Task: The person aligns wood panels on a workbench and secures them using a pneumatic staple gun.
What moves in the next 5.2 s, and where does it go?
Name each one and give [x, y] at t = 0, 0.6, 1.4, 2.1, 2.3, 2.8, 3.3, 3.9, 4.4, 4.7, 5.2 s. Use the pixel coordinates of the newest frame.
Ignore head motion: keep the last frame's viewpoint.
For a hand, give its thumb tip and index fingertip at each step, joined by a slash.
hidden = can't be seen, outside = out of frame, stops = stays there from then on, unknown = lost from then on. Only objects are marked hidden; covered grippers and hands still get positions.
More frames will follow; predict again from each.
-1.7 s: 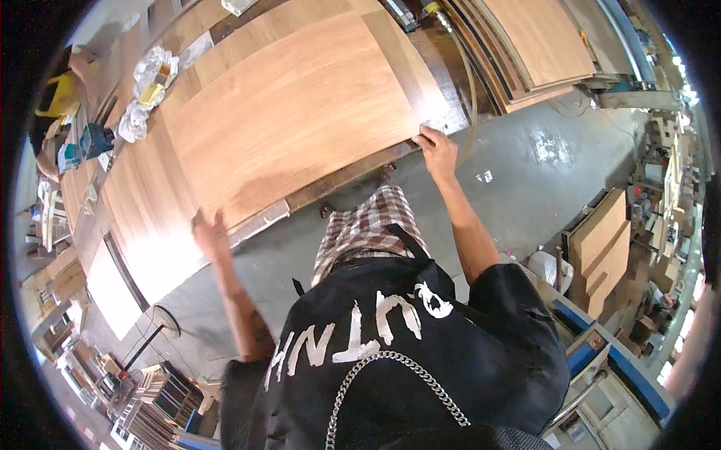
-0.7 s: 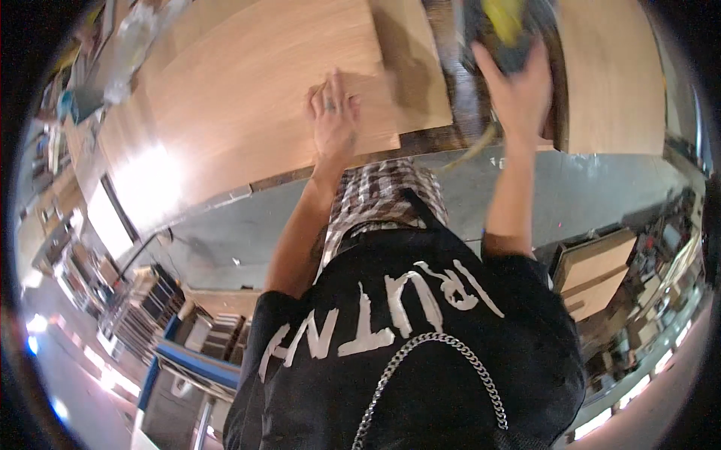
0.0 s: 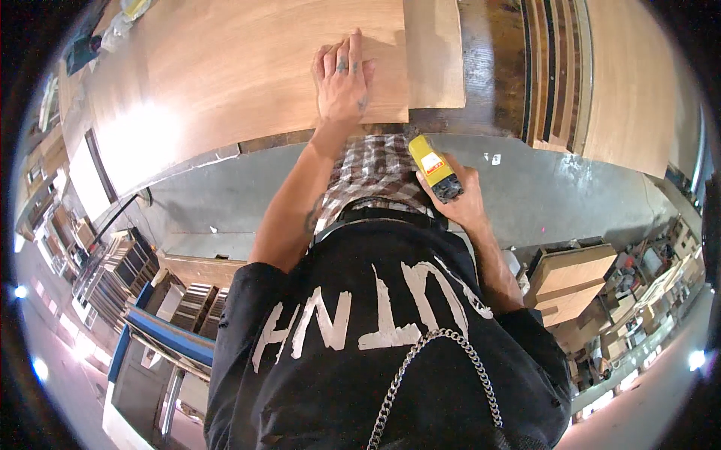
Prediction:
light wood panel pair: [254, 62] [254, 62] [254, 62] [223, 79] [222, 74] [224, 78] [254, 69] [295, 59] [313, 51] [305, 52] [263, 54]
yellow pneumatic staple gun: [434, 169] [434, 168] [467, 184] [117, 57] [130, 38] [166, 16] [246, 8] stops
left hand: [372, 64]/[356, 33] [374, 66]/[358, 35] [213, 76]/[184, 71] [175, 37]/[178, 32] [177, 34]/[180, 29] [187, 32]/[185, 18] [191, 34]/[194, 30] [180, 38]/[179, 34] stops
right hand: [423, 178]/[434, 165] [429, 180]/[446, 163] [437, 207]/[473, 158] [113, 69]/[126, 53] [124, 50]/[137, 35] [156, 29]/[167, 22] outside outside outside outside outside

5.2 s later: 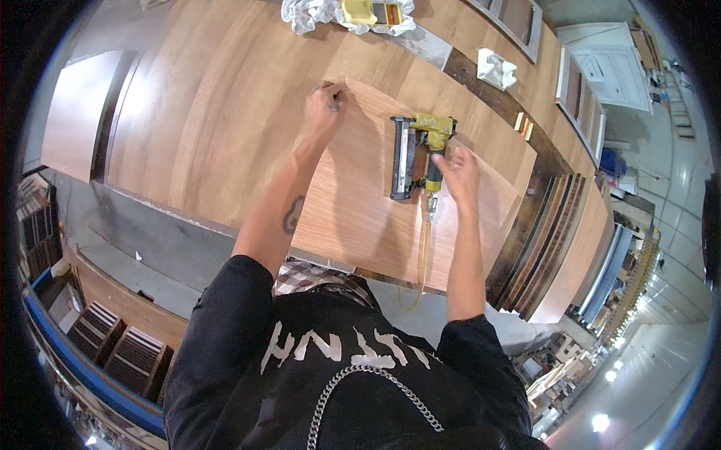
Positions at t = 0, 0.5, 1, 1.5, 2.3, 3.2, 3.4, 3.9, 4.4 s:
yellow pneumatic staple gun: [422, 150] [417, 110] [391, 70] [391, 66] [328, 208] [291, 214] [288, 211] [466, 265] [493, 241]
left hand: [344, 97]/[348, 89] [354, 104]/[357, 89] [363, 101]/[362, 95] [365, 102]/[359, 85] [306, 220]/[252, 220] [306, 211]/[272, 211] [304, 213]/[271, 213] [246, 229]/[228, 220] [204, 198]/[176, 187]
right hand: [439, 159]/[456, 153] [403, 104]/[411, 109] [368, 67]/[387, 72] [367, 65]/[384, 67] [316, 222]/[322, 203] [289, 232]/[291, 212] [280, 222]/[280, 211] [457, 267]/[461, 252] [483, 245]/[504, 235]

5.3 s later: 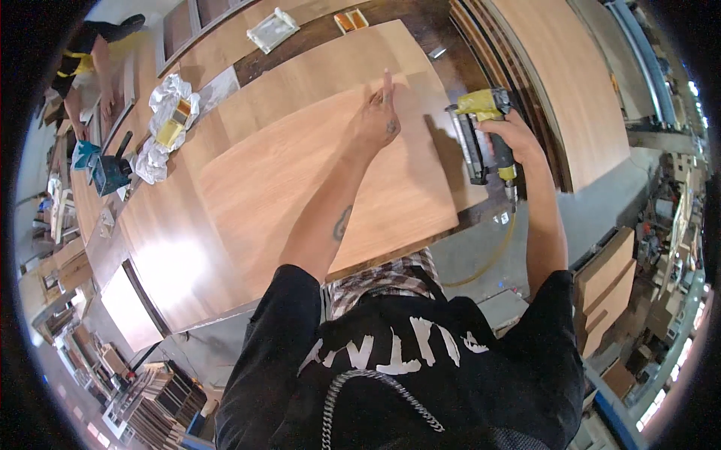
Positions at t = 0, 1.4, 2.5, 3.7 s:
light wood panel pair: [327, 180] [327, 180] [327, 180] [301, 215]
yellow pneumatic staple gun: [482, 126] [457, 90] [472, 118] [472, 118]
left hand: [389, 117]/[386, 78] [303, 156]/[293, 142] [173, 167]/[168, 162] [272, 303]/[263, 294]
right hand: [479, 124]/[479, 122] [448, 104]/[474, 84] [482, 217]/[495, 208] [392, 263]/[391, 250]

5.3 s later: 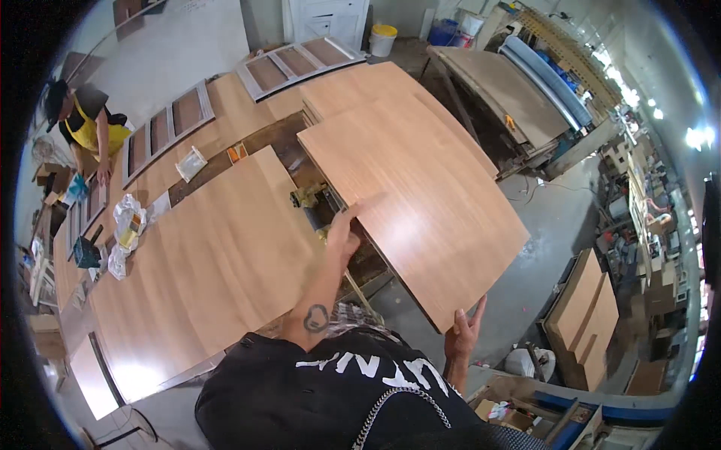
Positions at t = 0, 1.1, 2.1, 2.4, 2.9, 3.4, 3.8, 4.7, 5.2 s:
light wood panel pair: [417, 202] [179, 228] stops
light wood panel pair: [92, 377] [92, 377] [92, 377] [92, 377] [92, 377] [95, 386] [95, 388] [171, 314] [154, 322]
left hand: [361, 203]/[365, 200] [267, 291]/[255, 283] [187, 384]/[193, 383] [175, 399]/[181, 403] [129, 418]/[136, 412] [125, 410]/[135, 405] [125, 423]/[141, 415] [167, 382]/[180, 388] [144, 359]/[145, 351]
right hand: [459, 311]/[482, 295] [340, 153]/[367, 114] [338, 129]/[365, 114] [243, 287]/[242, 286] [100, 323]/[104, 319] [91, 315]/[98, 309] [95, 311]/[103, 302] [207, 227]/[226, 209] [266, 332]/[287, 316]

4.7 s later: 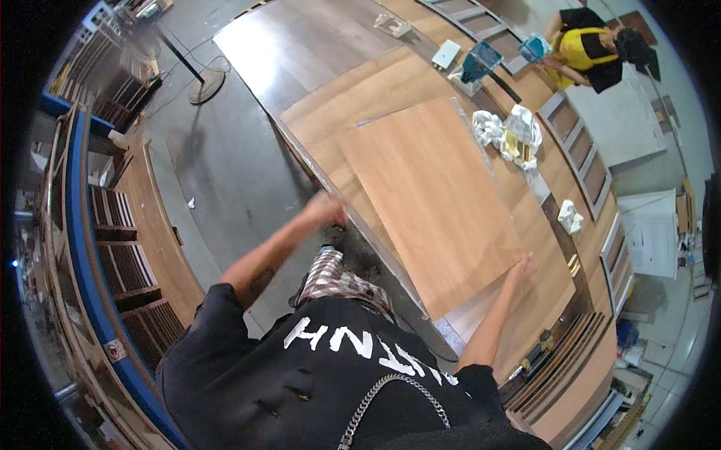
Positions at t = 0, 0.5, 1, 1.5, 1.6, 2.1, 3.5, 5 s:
light wood panel pair: [434, 197] [448, 210] [455, 232] [455, 230] [455, 228] [458, 229] [501, 285] [498, 275]
left hand: [350, 199]/[345, 215] [352, 137]/[360, 135] [345, 191]/[357, 163] [348, 179]/[354, 168] [347, 175]/[352, 167] [351, 168]/[349, 163] [409, 240]/[405, 236] [468, 143]/[458, 130]
right hand: [529, 252]/[536, 259] [452, 336]/[457, 340] [457, 344]/[462, 342] [448, 343]/[457, 343] [449, 339]/[457, 338] [452, 334]/[458, 336] [495, 360]/[503, 360] [498, 385]/[508, 391]

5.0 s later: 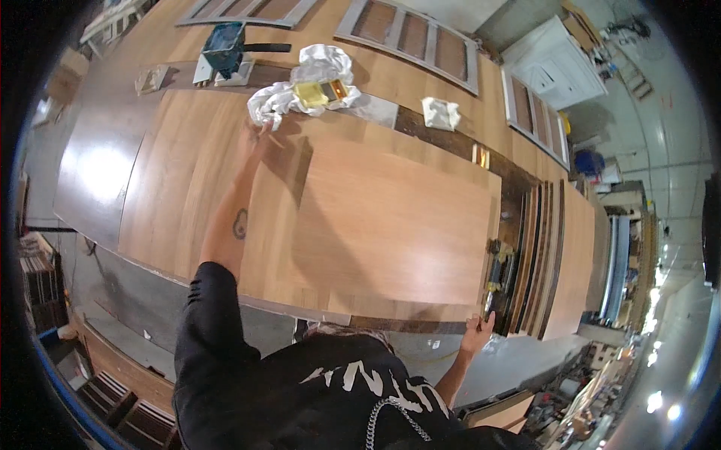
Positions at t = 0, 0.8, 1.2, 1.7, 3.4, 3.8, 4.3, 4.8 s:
yellow pneumatic staple gun: [499, 268] [499, 268] [499, 268] [493, 248] [502, 270] stops
light wood panel pair: [397, 223] [397, 223] [397, 223] [397, 223] [397, 223] [367, 209] stops
crumpled white cloth: [270, 105] [274, 114] [266, 122] [296, 133] stops
left hand: [269, 125]/[255, 119] [273, 133]/[280, 137] [256, 131]/[259, 131] [295, 240]/[303, 230] [379, 249]/[375, 233] [221, 187]/[207, 182] [241, 194]/[239, 191] [244, 193]/[241, 192]
right hand: [475, 316]/[492, 312] [280, 138]/[282, 134] [300, 167]/[306, 170] [479, 249]/[499, 245] [488, 274]/[506, 266] [463, 230]/[466, 227] [464, 232]/[463, 231] [462, 233]/[461, 232]

